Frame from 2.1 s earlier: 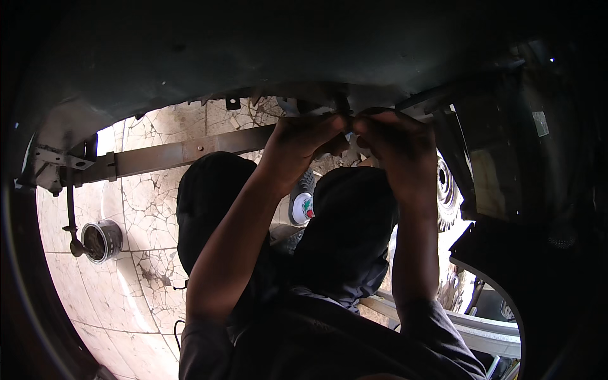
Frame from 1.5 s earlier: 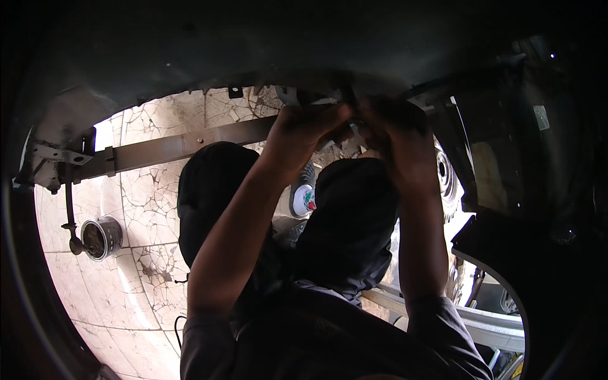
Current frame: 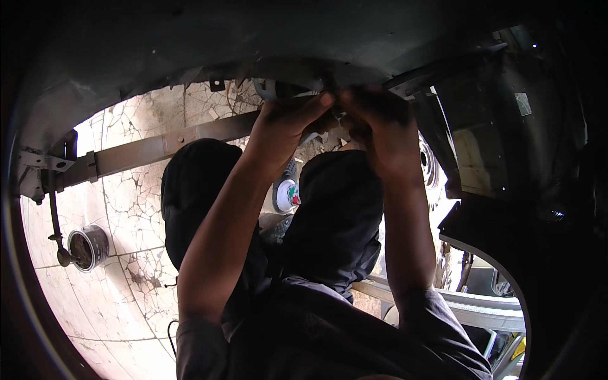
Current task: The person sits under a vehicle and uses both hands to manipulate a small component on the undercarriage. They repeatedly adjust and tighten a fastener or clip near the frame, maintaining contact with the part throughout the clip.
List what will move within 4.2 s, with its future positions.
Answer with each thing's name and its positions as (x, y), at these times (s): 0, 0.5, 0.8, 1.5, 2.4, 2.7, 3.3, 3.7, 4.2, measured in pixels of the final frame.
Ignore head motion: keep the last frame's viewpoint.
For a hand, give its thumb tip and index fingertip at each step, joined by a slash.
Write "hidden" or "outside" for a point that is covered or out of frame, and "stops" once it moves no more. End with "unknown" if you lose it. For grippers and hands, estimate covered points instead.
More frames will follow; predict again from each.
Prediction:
small dark metal fastener: (337, 98) (335, 97) (334, 94) hidden hidden (348, 90) (334, 102) (336, 102) (330, 102)
left hand: (324, 94)/(335, 106) (321, 90)/(332, 104) (321, 89)/(331, 103) (321, 90)/(337, 100) (307, 129)/(293, 104) (306, 130)/(318, 98) (314, 122)/(306, 99) (317, 120)/(311, 94) (319, 120)/(315, 100)
right hand: (352, 95)/(344, 102) (347, 104)/(342, 100) (347, 98)/(343, 96) (357, 113)/(354, 115) (369, 108)/(358, 102) (362, 88)/(352, 81) (344, 104)/(333, 97) (342, 109)/(336, 101) (339, 103)/(335, 99)

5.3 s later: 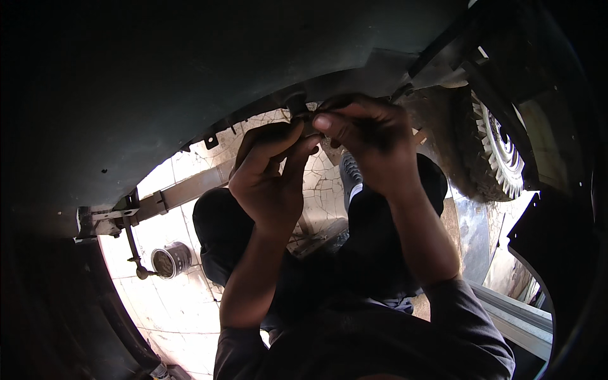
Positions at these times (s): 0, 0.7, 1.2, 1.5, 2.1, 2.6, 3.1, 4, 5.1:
small dark metal fastener: (313, 120) (323, 126) (321, 130) hidden hidden hidden hidden (319, 123) hidden

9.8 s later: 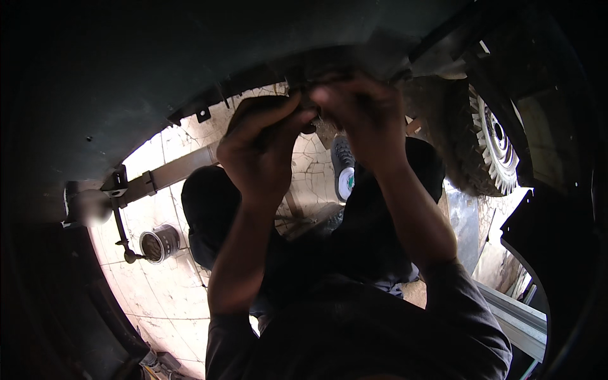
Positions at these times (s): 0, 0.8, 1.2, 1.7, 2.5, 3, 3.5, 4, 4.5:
small dark metal fastener: hidden (314, 98) hidden hidden (314, 100) (318, 103) (322, 101) (352, 87) (378, 76)
right hand: (315, 95)/(314, 87) (318, 96)/(317, 92) (316, 92)/(317, 88) (317, 95)/(319, 94) (319, 94)/(319, 91) (323, 98)/(325, 100) (324, 99)/(323, 94) (402, 64)/(394, 74) (382, 80)/(374, 86)

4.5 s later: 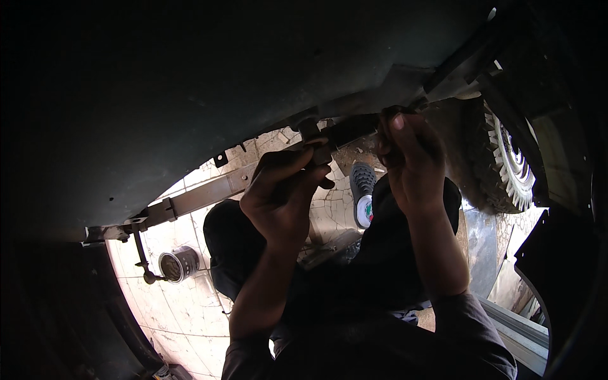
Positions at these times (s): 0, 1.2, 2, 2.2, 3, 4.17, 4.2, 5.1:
small dark metal fastener: (390, 114) (329, 145) (339, 135) (344, 144) (336, 139) (344, 154) (342, 152) hidden
left hand: (322, 173)/(307, 155) (330, 166)/(316, 148) (335, 161)/(325, 149) (336, 162)/(326, 150) (339, 163)/(326, 149) (335, 167)/(325, 156) (335, 166)/(325, 155) (333, 160)/(322, 146)
right hand: (394, 119)/(386, 124) (336, 146)/(341, 144) (345, 143)/(349, 132) (343, 146)/(348, 139) (341, 144)/(345, 140) (347, 154)/(354, 155) (345, 152)/(351, 152) (336, 141)/(347, 140)

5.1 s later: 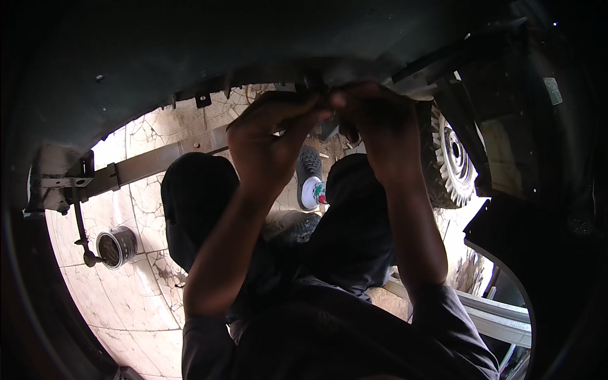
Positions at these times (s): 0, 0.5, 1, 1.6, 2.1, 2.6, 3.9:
small dark metal fastener: hidden hidden hidden (351, 107) (345, 119) (347, 99) (336, 102)
left hand: (321, 118)/(315, 103) (320, 117)/(314, 101) (316, 118)/(306, 98) (293, 108)/(312, 110) (298, 104)/(321, 111) (303, 92)/(331, 101) (318, 97)/(341, 105)
right hand: (335, 98)/(338, 102) (336, 98)/(334, 104) (368, 92)/(362, 98) (360, 107)/(348, 100) (355, 122)/(346, 108) (357, 97)/(347, 98) (348, 104)/(347, 100)

